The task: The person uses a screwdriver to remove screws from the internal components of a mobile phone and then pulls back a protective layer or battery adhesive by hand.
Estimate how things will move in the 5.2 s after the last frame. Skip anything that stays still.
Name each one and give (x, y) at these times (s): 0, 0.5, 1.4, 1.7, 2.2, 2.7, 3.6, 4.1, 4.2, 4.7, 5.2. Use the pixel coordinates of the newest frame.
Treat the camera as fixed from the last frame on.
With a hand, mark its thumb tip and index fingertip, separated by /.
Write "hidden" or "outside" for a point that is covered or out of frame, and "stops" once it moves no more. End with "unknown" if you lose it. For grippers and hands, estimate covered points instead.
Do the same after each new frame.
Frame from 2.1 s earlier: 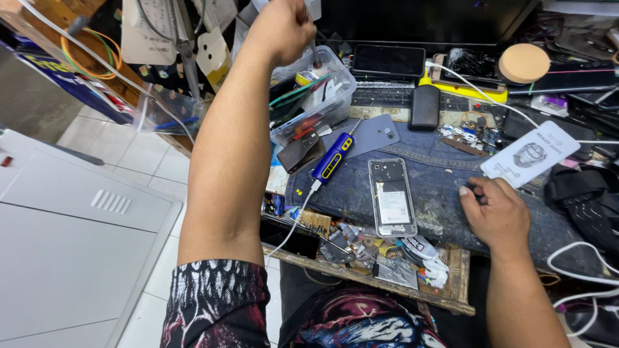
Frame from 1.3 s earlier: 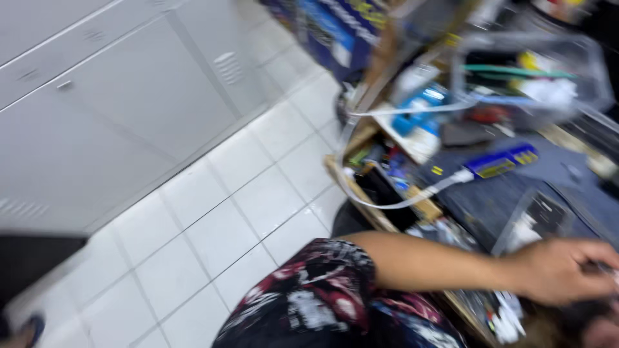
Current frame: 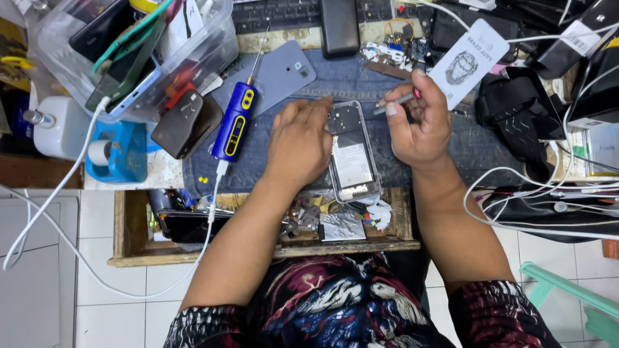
silver precision screwdriver with red cap: (397, 102) (389, 105) (386, 107) (379, 104) (378, 103) (390, 96) (393, 91) (392, 89) (394, 88) (378, 98) (376, 99)
blue and yellow soldering iron: (235, 121) (235, 121) (235, 121) (235, 121) (235, 121) (235, 121) (31, 18) (86, 8) (76, 15) (84, 52) (84, 52)
left hand: (323, 131)/(326, 97) (325, 134)/(333, 102) (340, 122)/(345, 99) (367, 119)/(371, 102) (365, 121)/(367, 101) (354, 105)/(348, 89) (32, 72)/(1, 2) (89, 44)/(48, 7) (58, 19)/outside (337, 101)/(344, 91) (352, 84)/(351, 78)
right hand: (390, 105)/(415, 73) (382, 108)/(404, 78) (367, 114)/(393, 76) (367, 116)/(390, 78) (374, 108)/(394, 75) (378, 105)/(407, 66) (374, 102)/(406, 63) (375, 101)/(407, 59) (377, 100)/(408, 58) (370, 113)/(385, 64) (368, 115)/(378, 68)

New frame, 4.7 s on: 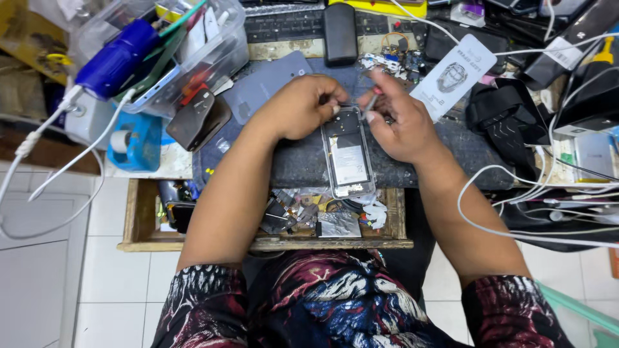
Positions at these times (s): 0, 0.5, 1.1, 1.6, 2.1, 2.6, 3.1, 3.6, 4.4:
silver precision screwdriver with red cap: (370, 103) (370, 105) (378, 99) (395, 84) (392, 92) (382, 92) (382, 95) (376, 89) (364, 99)
left hand: (336, 108)/(342, 99) (350, 94)/(350, 90) (343, 111)/(348, 108) (343, 119)/(345, 112) (309, 86)/(305, 86) (300, 106)/(295, 103) (292, 119)/(300, 111) (335, 99)/(338, 91) (353, 117)/(357, 109)
right hand: (365, 117)/(375, 73) (363, 121)/(371, 78) (374, 115)/(379, 69) (382, 99)/(413, 54) (379, 104)/(403, 68) (373, 104)/(390, 63) (371, 104)/(386, 63) (367, 103)/(385, 63) (350, 109)/(366, 77)

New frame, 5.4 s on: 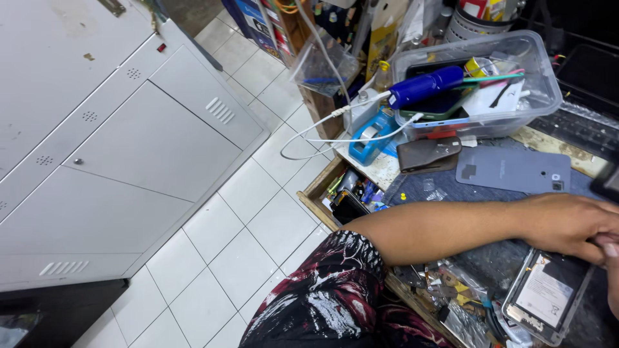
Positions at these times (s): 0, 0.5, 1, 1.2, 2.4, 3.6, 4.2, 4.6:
opened phone with exposed battery: (549, 287) (555, 292) (545, 291) (546, 272) (552, 288) (576, 293) (577, 296) (579, 291)
left hand: (604, 261)/(618, 243) (609, 267)/(603, 247) (599, 266)/outside (575, 229)/(594, 226) (576, 253)/(576, 250) (534, 209)/(538, 205) (613, 263)/outside outside

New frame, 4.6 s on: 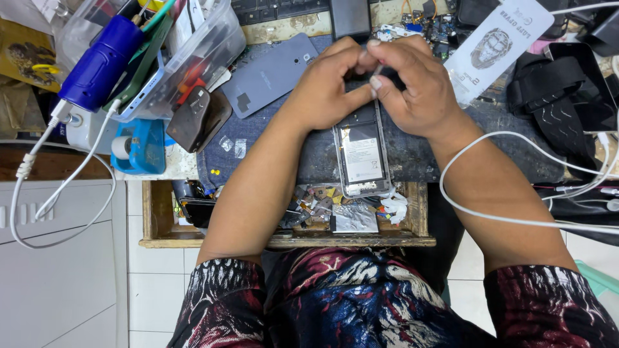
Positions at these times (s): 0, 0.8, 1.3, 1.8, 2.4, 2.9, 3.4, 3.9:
silver precision screwdriver with red cap: (376, 74) (376, 73) (392, 62) (392, 72) (385, 77) (376, 79) (386, 73) (386, 72)
left hand: (375, 91)/(370, 69) (363, 94)/(364, 73) (353, 106)/(361, 91) (322, 96)/(319, 92) (334, 98)/(332, 89) (297, 100)/(291, 95) (294, 84)/(298, 74) (376, 98)/(381, 84)
right hand: (371, 80)/(375, 48) (376, 77)/(383, 44) (380, 79)/(402, 31) (382, 85)/(392, 39) (366, 92)/(380, 50) (375, 86)/(369, 60) (381, 83)/(385, 48) (381, 85)/(387, 47)

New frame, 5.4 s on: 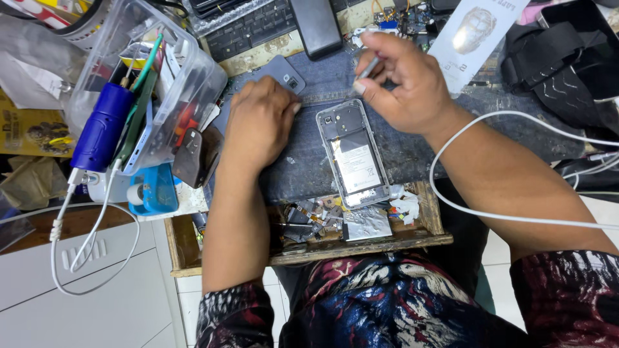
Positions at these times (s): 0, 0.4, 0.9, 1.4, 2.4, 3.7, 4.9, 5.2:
silver precision screwdriver with red cap: (368, 70) (349, 84) (328, 98) (327, 81) (330, 86) (320, 87) (328, 73) (336, 60)
opened phone with exposed battery: (352, 155) (352, 155) (350, 157) (347, 155) (353, 153) (345, 157) stops
left hand: (300, 111)/(295, 108) (295, 126)/(295, 116) (327, 112)/(327, 99) (301, 121)/(307, 105) (308, 119)/(312, 117) (302, 122)/(302, 106) (310, 122)/(308, 115) (319, 112)/(319, 108)
right hand: (358, 86)/(366, 42) (341, 97)/(337, 59) (321, 108)/(306, 75) (327, 99)/(303, 65) (327, 111)/(306, 67) (322, 102)/(299, 60) (326, 89)/(319, 36) (331, 80)/(329, 21)

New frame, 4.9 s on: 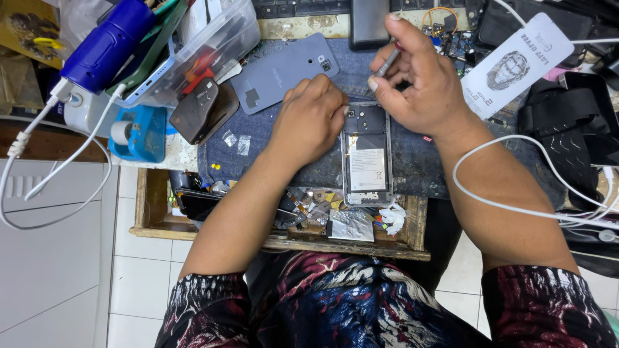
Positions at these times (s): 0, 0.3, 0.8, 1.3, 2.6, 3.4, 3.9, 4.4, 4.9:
silver precision screwdriver with red cap: (386, 65) (401, 54) (377, 73) (369, 78) hidden hidden hidden hidden (362, 70)
opened phone with exposed battery: (367, 155) (368, 155) (376, 154) (376, 154) (389, 137) (385, 141) (385, 141) (367, 153) (370, 150)
left hand: (345, 109)/(345, 102) (354, 102)/(354, 98) (323, 99)/(315, 94) (342, 96)/(345, 86) (374, 78)/(372, 53) (376, 81)/(372, 62) (375, 78)/(368, 60) (360, 88)/(354, 65) (293, 91)/(296, 78)
right hand: (374, 80)/(396, 23) (384, 74)/(415, 10) (365, 94)/(376, 33) (354, 99)/(364, 44) (376, 60)/(376, 64) (389, 56)/(396, 56) (386, 61)/(392, 57) (372, 63)/(376, 33) (350, 92)/(356, 33)

